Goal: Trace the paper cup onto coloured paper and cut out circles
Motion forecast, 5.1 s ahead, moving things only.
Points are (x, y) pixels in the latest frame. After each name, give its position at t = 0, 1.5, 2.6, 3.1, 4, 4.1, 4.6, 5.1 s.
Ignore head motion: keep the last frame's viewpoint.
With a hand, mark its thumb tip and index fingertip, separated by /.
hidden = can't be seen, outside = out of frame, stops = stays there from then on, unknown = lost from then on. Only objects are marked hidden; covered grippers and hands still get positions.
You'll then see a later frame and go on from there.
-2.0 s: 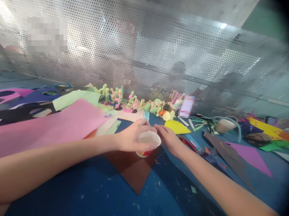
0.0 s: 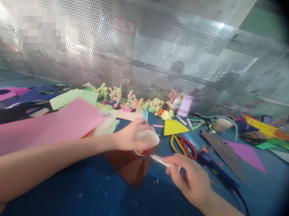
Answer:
red and white paper cup: (146, 143) (147, 143) hidden (134, 116) (136, 118) stops
white marker pen: (165, 163) (129, 156) (176, 142) (158, 142) (149, 138) stops
right hand: (169, 166)/(163, 163) (122, 167)/(121, 159) (183, 136)/(179, 146) (161, 135)/(160, 142) (147, 133)/(151, 140) (146, 133)/(151, 141) (145, 134)/(150, 141) (145, 133)/(149, 139)

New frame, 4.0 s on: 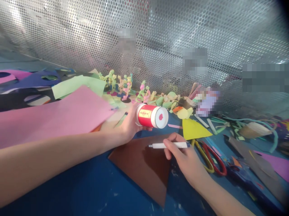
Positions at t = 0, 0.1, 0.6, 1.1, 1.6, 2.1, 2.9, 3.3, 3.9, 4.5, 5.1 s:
red and white paper cup: (152, 116) (152, 116) (153, 117) (153, 118) (153, 118) (153, 118) (154, 122) stops
white marker pen: (168, 145) (168, 146) (167, 146) (167, 144) (169, 143) (174, 149) (169, 148) (169, 149) (171, 150) (174, 149) (201, 140)
left hand: (138, 100)/(153, 110) (139, 100)/(153, 110) (140, 102)/(153, 111) (141, 100)/(153, 111) (140, 101)/(153, 111) (141, 101)/(155, 112) (143, 104)/(156, 115) (143, 104)/(156, 116) (143, 103)/(156, 116) (144, 103)/(157, 116) (143, 102)/(154, 114)
right hand: (166, 139)/(172, 149) (165, 139)/(172, 149) (163, 139)/(169, 149) (163, 138)/(168, 146) (165, 137)/(169, 145) (171, 138)/(176, 151) (164, 140)/(170, 150) (164, 140)/(171, 150) (166, 140)/(176, 154) (169, 141)/(176, 152) (199, 131)/(202, 144)

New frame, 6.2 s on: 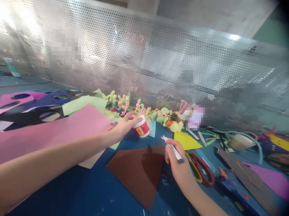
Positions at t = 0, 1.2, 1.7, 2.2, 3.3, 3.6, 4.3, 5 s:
red and white paper cup: (141, 127) (159, 144) (157, 143) (166, 130) (169, 121) stops
white marker pen: (174, 151) (175, 144) (175, 143) hidden (186, 124) (178, 136) (178, 139) (170, 141)
brown paper sheet: (138, 172) (138, 172) (138, 172) (138, 172) (140, 168) (139, 164) (135, 173) (135, 173)
left hand: (142, 117)/(138, 114) (153, 148)/(155, 125) (150, 140)/(150, 129) (150, 152)/(149, 146) (146, 152)/(148, 145) (147, 146)/(150, 137) (146, 136)/(147, 136) (140, 130)/(140, 129)
right hand: (169, 146)/(166, 145) (166, 147)/(169, 145) (169, 143)/(168, 140) (173, 124)/(174, 127) (183, 124)/(182, 121) (172, 135)/(174, 133) (177, 140)/(177, 133) (169, 141)/(167, 140)

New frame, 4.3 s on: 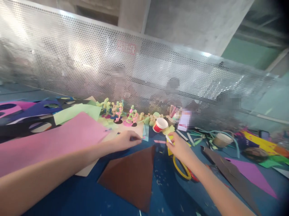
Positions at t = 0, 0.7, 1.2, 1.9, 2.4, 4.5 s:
white marker pen: (170, 141) (162, 144) (157, 149) (156, 153) (163, 135) hidden
brown paper sheet: (131, 176) (131, 176) (131, 176) (131, 176) (132, 175) (137, 148)
scissors with red and yellow handles: (182, 165) (182, 165) (182, 165) (182, 165) (182, 165) (166, 148)
small dark pen cap: hidden (135, 125) (141, 143) (142, 149) (163, 139) hidden
left hand: (140, 140)/(141, 141) (134, 135)/(134, 134) (143, 146)/(143, 143) (149, 151)/(144, 150) (148, 157)/(142, 147) (138, 120)/(142, 130)
right hand: (168, 142)/(168, 136) (161, 144)/(159, 142) (155, 149)/(154, 149) (153, 152)/(153, 154) (172, 141)/(172, 132) (154, 145)/(158, 144)

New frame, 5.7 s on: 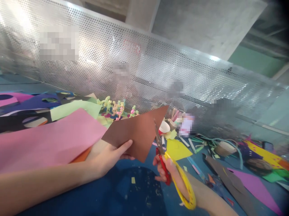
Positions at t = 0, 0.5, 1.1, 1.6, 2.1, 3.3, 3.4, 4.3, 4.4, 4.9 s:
brown paper sheet: (135, 133) (135, 134) (132, 136) (135, 141) (135, 142) (126, 132) (128, 131) (129, 130) (129, 130) (125, 132)
scissors with red and yellow handles: (166, 161) (165, 159) (163, 162) (165, 160) (164, 160) (156, 171) (157, 170) (159, 169) (159, 169) (155, 173)
left hand: (132, 141)/(131, 133) (132, 142)/(133, 139) (133, 144)/(133, 135) (135, 147)/(132, 137) (134, 147)/(134, 139) (133, 142)/(138, 149) (135, 142)/(138, 152) (135, 144)/(139, 160) (135, 143)/(139, 160) (137, 143)/(139, 150)
right hand: (166, 157)/(156, 167) (160, 154)/(162, 173) (157, 157)/(161, 176) (165, 154)/(162, 172) (162, 153)/(161, 175) (163, 164)/(152, 188) (166, 165)/(153, 188) (169, 163)/(153, 183) (170, 164)/(154, 184) (166, 168)/(150, 191)

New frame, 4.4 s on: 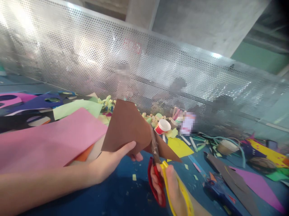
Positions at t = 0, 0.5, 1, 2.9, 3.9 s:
left hand: (135, 141)/(139, 157) (137, 141)/(139, 147) (137, 141)/(137, 155) (139, 143)/(139, 158) (138, 139)/(139, 144)
right hand: (171, 161)/(155, 181) (167, 166)/(151, 188) (167, 171)/(152, 190) (160, 170)/(152, 187) (170, 156)/(153, 187)

